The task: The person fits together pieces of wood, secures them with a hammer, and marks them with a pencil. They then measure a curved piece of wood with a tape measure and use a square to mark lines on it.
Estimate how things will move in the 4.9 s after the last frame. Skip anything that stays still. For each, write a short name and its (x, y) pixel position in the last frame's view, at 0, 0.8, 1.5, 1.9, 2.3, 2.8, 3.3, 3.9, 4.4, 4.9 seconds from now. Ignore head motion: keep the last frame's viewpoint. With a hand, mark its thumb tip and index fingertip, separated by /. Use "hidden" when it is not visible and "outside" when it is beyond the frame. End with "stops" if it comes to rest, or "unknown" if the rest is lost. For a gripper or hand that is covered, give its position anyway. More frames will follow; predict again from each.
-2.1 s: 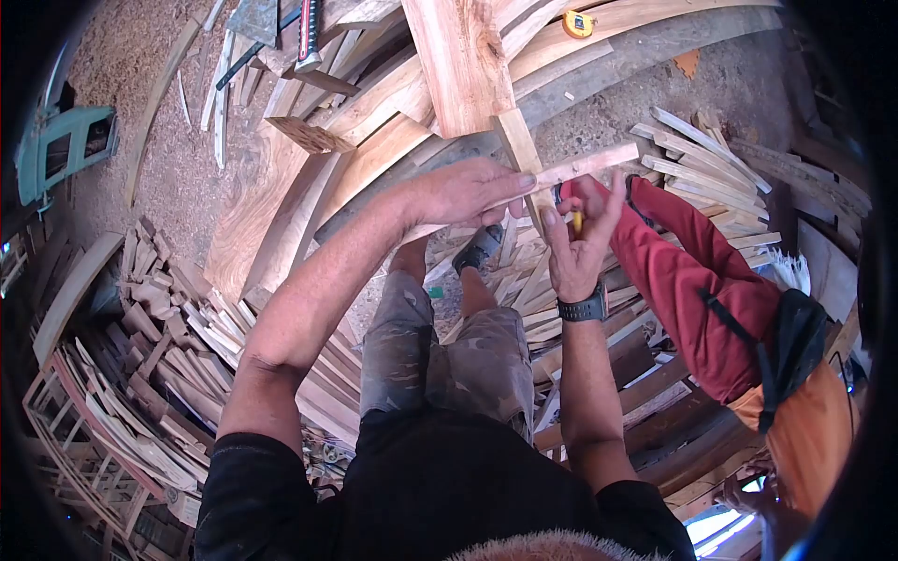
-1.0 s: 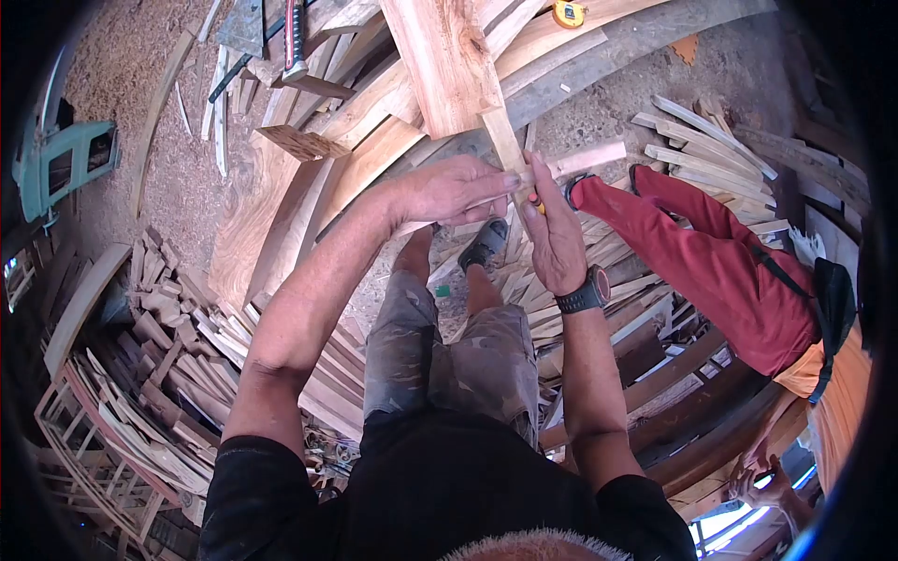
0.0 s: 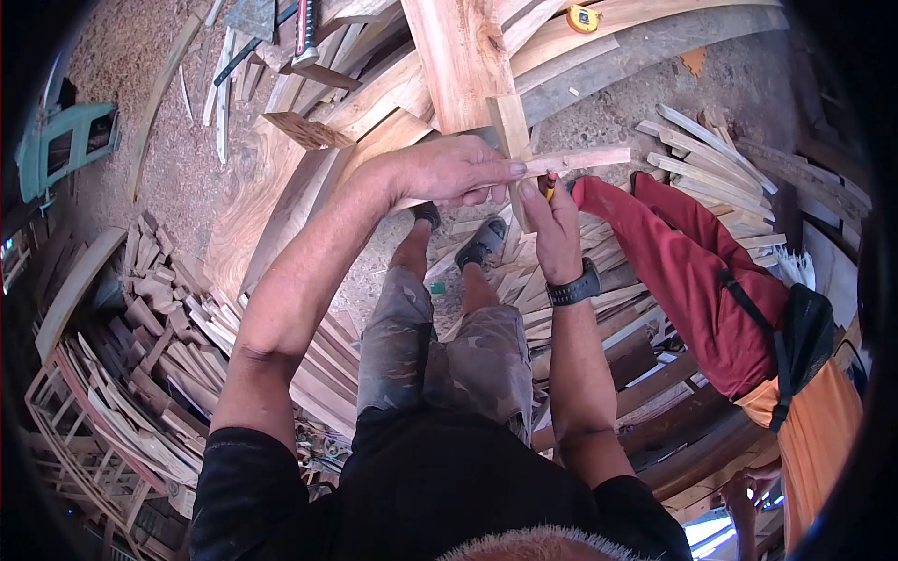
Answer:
cross-shaped wooden marking gauge: (522, 168) (522, 54) (518, 47) (519, 47) (561, 91) (578, 98) (579, 120) (592, 134) (554, 155) (547, 110)
short yellow pencil: (550, 188) (547, 62) (571, 77) (585, 87) (599, 97) (618, 105) (619, 136) (599, 217) (603, 193) (588, 170)
left hand: (526, 164)/(494, 198) outside outside outside outside (494, 38)/(499, 47) (499, 166)/(516, 162) (544, 199)/(549, 192) (434, 110)/(477, 104) (462, 91)/(502, 89)
right hand: (523, 180)/(520, 167) (530, 52)/(516, 54) (522, 38)/(506, 49) (524, 33)/(505, 53) (554, 85)/(554, 92) (578, 89)/(580, 113) (572, 129)/(573, 107) (594, 178)/(576, 181) (578, 192)/(577, 161) (553, 139)/(582, 97)

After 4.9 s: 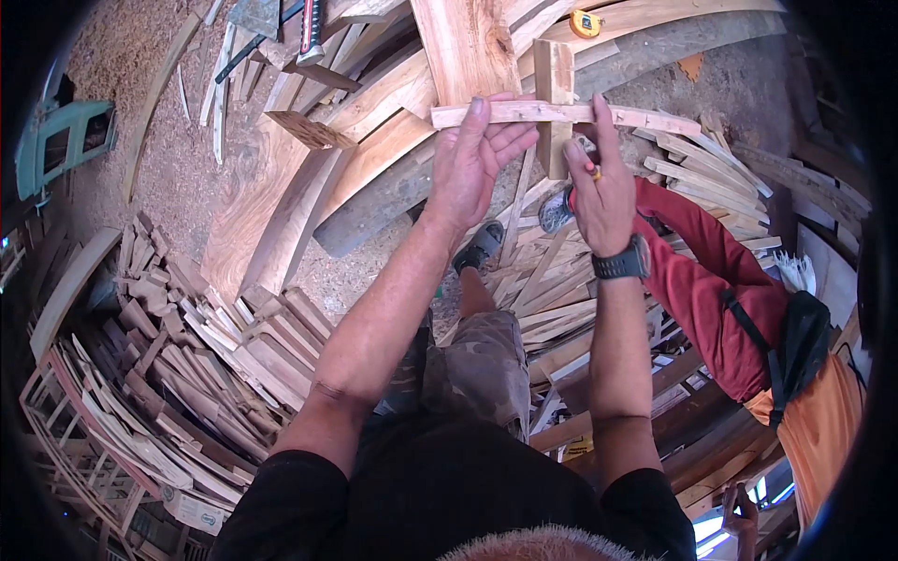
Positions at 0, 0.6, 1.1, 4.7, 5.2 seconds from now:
cross-shaped wooden marking gauge: (556, 112) (557, 98) (528, 57) hidden (522, 34)
short yellow pencil: (595, 173) (599, 126) (556, 71) hidden (548, 47)
wide reddish wooden board: (466, 42) (466, 42) (476, 53) hidden (473, 67)
left hand: (473, 91)/(511, 91) (432, 71)/(477, 79) outside unknown
right hand: (562, 141)/(590, 101) (573, 86)/(574, 61) (525, 42)/(532, 17) unknown

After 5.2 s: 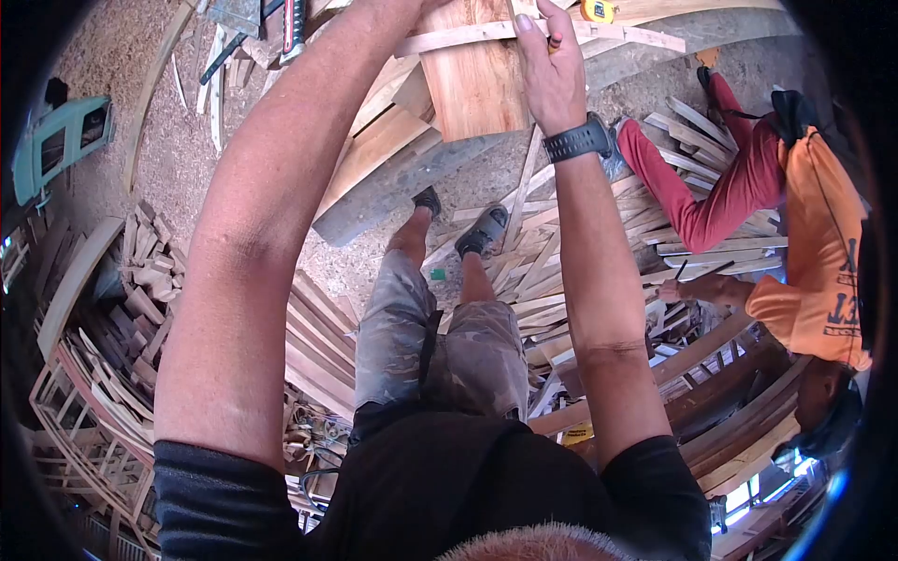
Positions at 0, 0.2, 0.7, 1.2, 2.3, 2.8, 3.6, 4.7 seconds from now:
cross-shaped wooden marking gauge: (523, 28) (532, 65) (547, 150) (525, 29) (579, 289) (546, 96) (539, 118) (580, 272)
short yellow pencil: (553, 43) hidden hidden hidden hidden hidden (561, 137) hidden
wide reddish wooden board: (471, 59) (471, 59) (469, 58) (468, 56) (464, 41) (463, 38) (468, 54) (454, 10)

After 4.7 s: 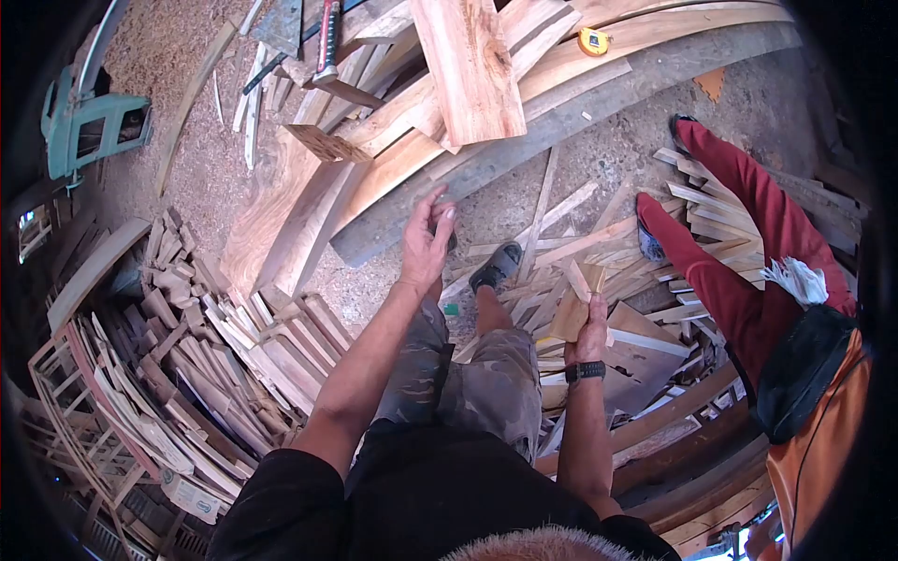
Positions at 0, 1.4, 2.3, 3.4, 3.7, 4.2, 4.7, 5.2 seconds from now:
cross-shaped wooden marking gauge: (584, 295) (554, 291) (560, 304) (530, 350) (548, 352) (558, 294) (458, 317) (227, 202)
wide reddish wooden board: (469, 62) (469, 62) (469, 62) (451, 17) (450, 18) (441, 26) (433, 35) (424, 44)
left hand: (451, 207)/(438, 180) (423, 296)/(431, 283) (418, 137)/(387, 106) (491, 80)/(434, 67) (487, 73)/(433, 55) (400, 315)/(414, 296) (333, 350)/(342, 356) (293, 327)/(300, 332)
right hand: (599, 290)/(590, 280) (554, 278)/(563, 246) (573, 295)/(573, 280) (547, 348)/(543, 330) (566, 347)/(561, 330) (569, 296)/(584, 264) (452, 312)/(460, 268) (204, 201)/(223, 146)

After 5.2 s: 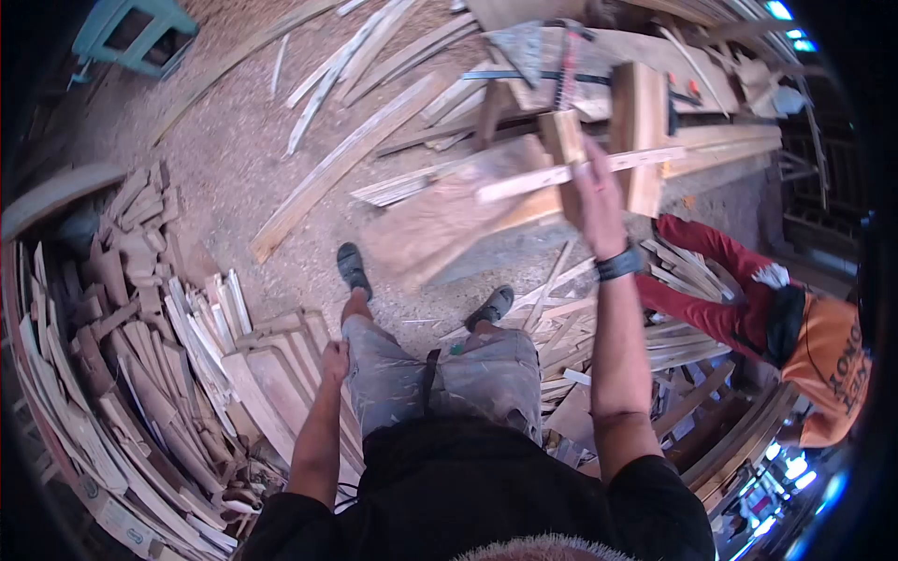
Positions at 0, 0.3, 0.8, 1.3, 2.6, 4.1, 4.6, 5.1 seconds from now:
cross-shaped wooden marking gauge: (572, 171) (563, 79) hidden hidden (586, 53) (594, 56) stops
long curved wooden plank: (344, 157) (344, 157) (344, 157) (323, 180) (316, 170) (342, 207) (533, 223) (649, 222)
left hand: (347, 334)/(343, 342) (312, 264)/(313, 272) (320, 207)/(311, 199) (317, 198)/(304, 179) (290, 201)/(284, 205) (281, 386)/(278, 379) (366, 362)/(358, 356) (572, 274)/(555, 272)
right hand: (575, 159)/(582, 131) (576, 67)/(581, 65) (639, 86)/(642, 85) (645, 77)/(648, 83) (590, 44)/(592, 37) (554, 209)/(537, 209) (485, 295)/(479, 271) (673, 226)/(662, 213)

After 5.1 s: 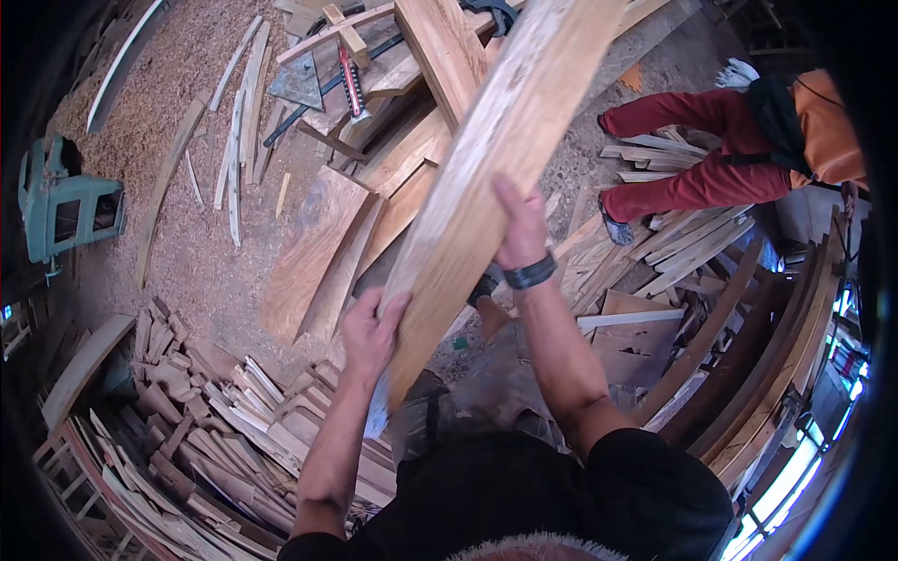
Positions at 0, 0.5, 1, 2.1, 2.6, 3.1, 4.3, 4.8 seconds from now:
long curved wooden plank: (484, 175) (619, 169) (645, 162) hidden hidden (502, 135) hidden hidden
left hand: (404, 292)/(394, 294) (557, 180)/(550, 191) (618, 193)/(620, 198) unknown
right hand: (497, 171)/(491, 156) (676, 99)/(678, 91) (656, 105)/(656, 99) unknown

